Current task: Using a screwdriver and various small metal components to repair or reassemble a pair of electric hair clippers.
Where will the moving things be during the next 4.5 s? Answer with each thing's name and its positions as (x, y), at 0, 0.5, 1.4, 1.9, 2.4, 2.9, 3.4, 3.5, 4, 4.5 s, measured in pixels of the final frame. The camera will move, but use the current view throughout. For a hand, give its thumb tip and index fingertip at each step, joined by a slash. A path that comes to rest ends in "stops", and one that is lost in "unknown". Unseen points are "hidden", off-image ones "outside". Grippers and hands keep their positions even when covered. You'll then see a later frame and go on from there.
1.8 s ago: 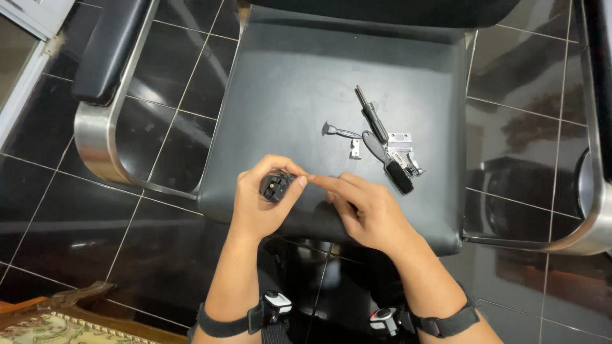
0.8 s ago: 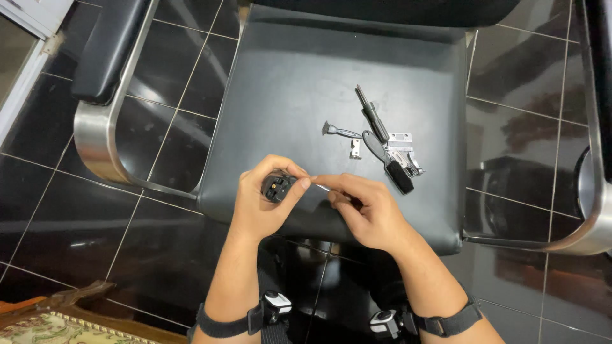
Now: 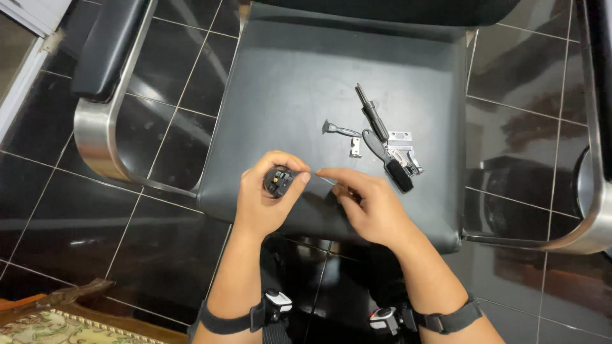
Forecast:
black hair clipper body: (278, 182) (272, 181) (289, 185) (293, 186) (292, 185) (282, 183) stops
red-handled screwdriver: (342, 188) (320, 195) (352, 179) (348, 184) (348, 185) (346, 185) (344, 188) stops
right hand: (345, 199)/(322, 171) (312, 194)/(302, 180) (329, 168)/(327, 173) (327, 170)/(325, 177) (325, 173)/(323, 181) (335, 186)/(320, 163) (342, 195)/(317, 169) stops

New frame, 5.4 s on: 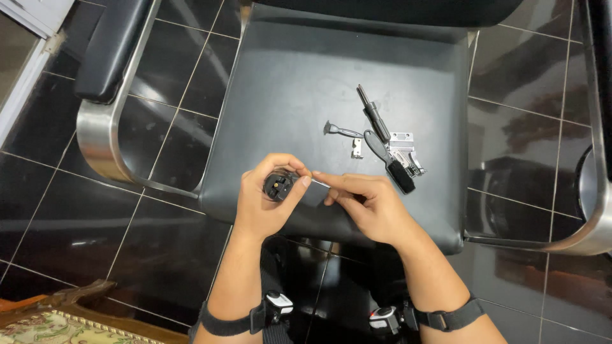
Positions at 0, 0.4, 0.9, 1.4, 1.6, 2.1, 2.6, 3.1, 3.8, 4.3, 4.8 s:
black hair clipper body: (278, 185) (278, 186) (276, 185) (278, 184) (276, 183) (277, 184) (276, 185) (278, 185) (285, 182) (295, 183) (296, 181)
red-handled screwdriver: (343, 192) (343, 192) (343, 193) (343, 192) (342, 192) (342, 194) (340, 196) (345, 191) (328, 215) stops
left hand: (308, 177)/(301, 166) (307, 177)/(299, 168) (307, 177)/(300, 168) (308, 177)/(300, 171) (305, 176)/(298, 167) (307, 177)/(299, 170) (306, 178)/(299, 171) (306, 177)/(297, 171) (317, 169)/(296, 165) stops
right hand: (340, 193)/(317, 172) (338, 195)/(316, 174) (335, 193)/(316, 176) (341, 194)/(315, 177) (336, 192)/(315, 175) (331, 194)/(313, 179) (331, 196)/(313, 179) (339, 192)/(316, 177) (333, 227)/(305, 194) (327, 220)/(311, 193) (328, 214)/(315, 192)

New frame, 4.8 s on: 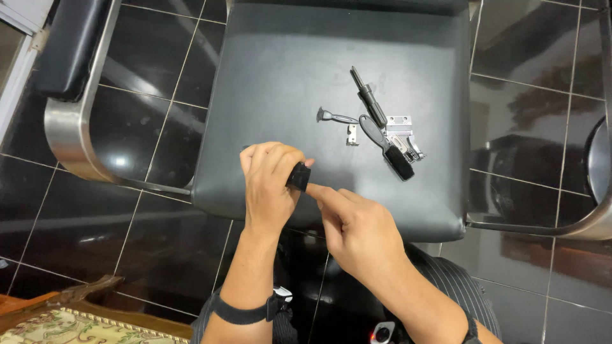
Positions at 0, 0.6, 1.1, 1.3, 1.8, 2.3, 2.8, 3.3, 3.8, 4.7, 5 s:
red-handled screwdriver: (330, 210) (330, 210) (328, 208) (327, 207) (321, 203) (319, 202) (317, 202) (317, 202) (325, 204) stops
right hand: (325, 208)/(310, 186) (328, 212)/(310, 185) (319, 204)/(313, 194) (317, 204)/(315, 199) (317, 210)/(315, 198) (317, 206)/(315, 194) (314, 207)/(314, 194) (315, 210)/(316, 194) (320, 207)/(328, 204) (319, 210)/(331, 212) (320, 209)/(332, 213)

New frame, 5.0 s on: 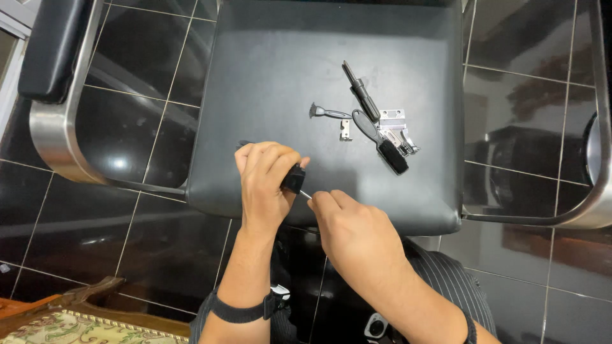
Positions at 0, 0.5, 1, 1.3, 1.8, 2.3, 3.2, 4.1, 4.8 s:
black hair clipper body: (288, 175) (289, 175) (286, 172) (285, 170) (294, 174) (291, 166) (279, 163) (294, 164) (292, 146)
red-handled screwdriver: (318, 203) (317, 204) (323, 198) (334, 193) (348, 187) (356, 181) (363, 185) (370, 179) (369, 177)
left hand: (309, 160)/(299, 160) (310, 160)/(300, 159) (311, 158)/(298, 159) (310, 155)/(294, 157) (315, 157)/(302, 159) (309, 168)/(312, 155) (305, 171)/(307, 149) (307, 171)/(320, 185) (306, 158)/(316, 161)
right hand: (313, 207)/(325, 210) (312, 206)/(326, 206) (317, 200)/(328, 199) (324, 190)/(333, 188) (309, 188)/(311, 189) (324, 186)/(321, 187) (334, 173)/(327, 172) (337, 159)/(340, 173) (335, 160)/(337, 167)

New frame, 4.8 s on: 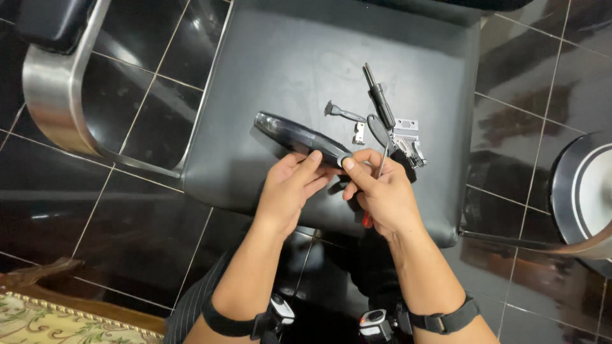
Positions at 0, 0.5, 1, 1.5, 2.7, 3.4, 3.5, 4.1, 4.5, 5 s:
black hair clipper body: (302, 140) (299, 132) (293, 139) (291, 137) (299, 135) (300, 140) (300, 140) (297, 141) (287, 137) (286, 136)
red-handled screwdriver: (378, 182) (368, 186) (375, 185) (374, 179) (391, 179) (385, 185) (385, 185) (382, 184) (362, 180) (356, 183)
left hand: (315, 154)/(323, 159) (332, 156)/(312, 134) (323, 155)/(304, 132) (313, 149)/(308, 138) (304, 142)/(322, 141) (305, 147)/(321, 152) (310, 152)/(319, 151) (329, 164)/(318, 147) (318, 156)/(306, 142) (317, 157)/(306, 140)
right hand: (346, 160)/(345, 168) (346, 161)/(343, 165) (346, 169)/(343, 163) (345, 171)/(344, 163) (351, 164)/(354, 161) (343, 168)/(349, 167) (344, 168)/(350, 166) (340, 170)/(344, 162) (362, 170)/(339, 152) (349, 179)/(334, 145)

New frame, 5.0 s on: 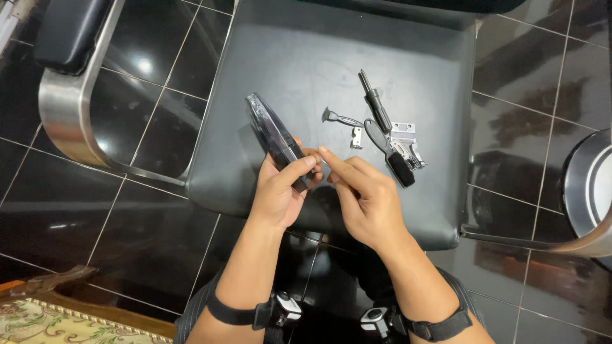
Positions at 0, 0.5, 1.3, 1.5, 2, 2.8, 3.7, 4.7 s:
black hair clipper body: (278, 140) (276, 141) (276, 141) (275, 140) (271, 134) (270, 134) (256, 139) (266, 151)
red-handled screwdriver: (346, 183) (348, 187) (349, 187) (348, 187) (349, 188) (345, 189) (341, 193) (339, 198)
left hand: (309, 160)/(299, 143) (310, 160)/(298, 143) (311, 161)/(297, 142) (311, 161)/(298, 142) (313, 161)/(294, 142) (312, 159)/(293, 145) (272, 140)/(269, 120) (251, 134)/(271, 132)
right hand: (340, 179)/(323, 147) (342, 182)/(321, 151) (341, 180)/(322, 153) (342, 179)/(321, 153) (340, 180)/(322, 155) (341, 180)/(321, 156) (329, 190)/(312, 166) (329, 193)/(309, 169)

